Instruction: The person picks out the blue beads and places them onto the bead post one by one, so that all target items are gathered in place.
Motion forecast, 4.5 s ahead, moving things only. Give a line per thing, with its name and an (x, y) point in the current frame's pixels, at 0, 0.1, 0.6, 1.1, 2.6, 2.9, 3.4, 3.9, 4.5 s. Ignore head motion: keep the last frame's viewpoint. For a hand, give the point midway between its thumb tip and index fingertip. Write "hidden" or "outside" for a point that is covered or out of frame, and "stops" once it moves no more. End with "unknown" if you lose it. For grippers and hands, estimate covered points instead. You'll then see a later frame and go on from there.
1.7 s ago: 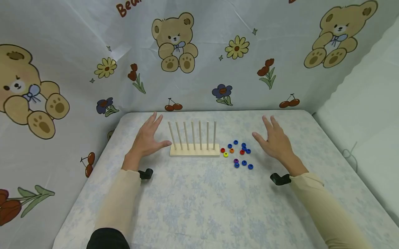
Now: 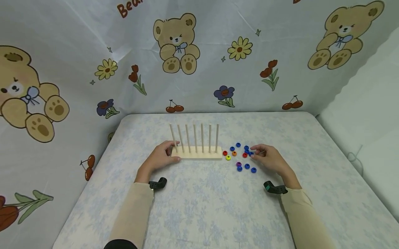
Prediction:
blue bead: (251, 154) (251, 154) (251, 153) (251, 154) (241, 134) (237, 128) (230, 123) (224, 122) (220, 122)
right hand: (254, 153) (254, 154) (253, 155) (253, 155) (242, 135) (238, 129) (231, 123) (224, 121) (220, 122)

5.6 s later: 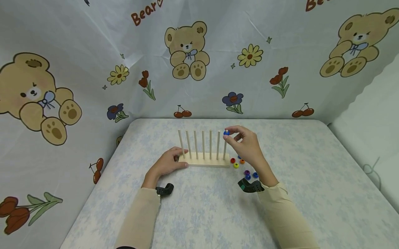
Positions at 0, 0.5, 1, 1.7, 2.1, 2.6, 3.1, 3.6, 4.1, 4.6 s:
blue bead: (226, 133) (224, 159) stops
right hand: (227, 133) (237, 133) (254, 131) (258, 139) (260, 145) (259, 154) stops

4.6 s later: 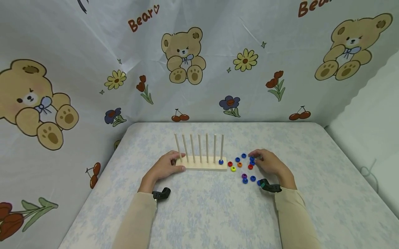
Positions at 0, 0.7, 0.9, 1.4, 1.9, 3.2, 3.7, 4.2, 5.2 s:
blue bead: (252, 159) (251, 159) (253, 157) (256, 143) (256, 134) (229, 131) (224, 133) (224, 133) (223, 136)
right hand: (255, 159) (254, 159) (255, 158) (258, 144) (259, 135) (230, 132) (226, 134) stops

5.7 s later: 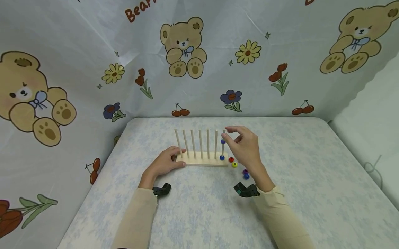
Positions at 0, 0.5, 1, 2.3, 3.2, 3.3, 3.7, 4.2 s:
blue bead: (223, 142) (222, 155) stops
right hand: (227, 132) (235, 128) (248, 125) (263, 160) (262, 175) (261, 176) (261, 178) (262, 180)

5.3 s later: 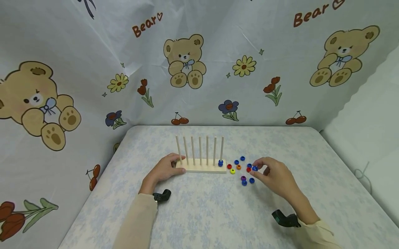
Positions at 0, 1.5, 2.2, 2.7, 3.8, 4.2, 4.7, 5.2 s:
blue bead: (255, 169) (234, 139) (229, 136) (225, 136) (223, 137) (223, 137) (223, 138) (222, 149)
right hand: (255, 172) (234, 140) (229, 137) (225, 137) stops

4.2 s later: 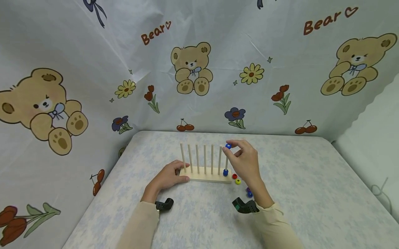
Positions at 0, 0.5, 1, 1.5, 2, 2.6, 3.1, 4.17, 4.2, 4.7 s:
blue bead: (228, 146) (228, 147) (227, 157) (226, 169) stops
right hand: (227, 146) (227, 147) (229, 147) (241, 141) (254, 141) (265, 154) (266, 173) (260, 194) stops

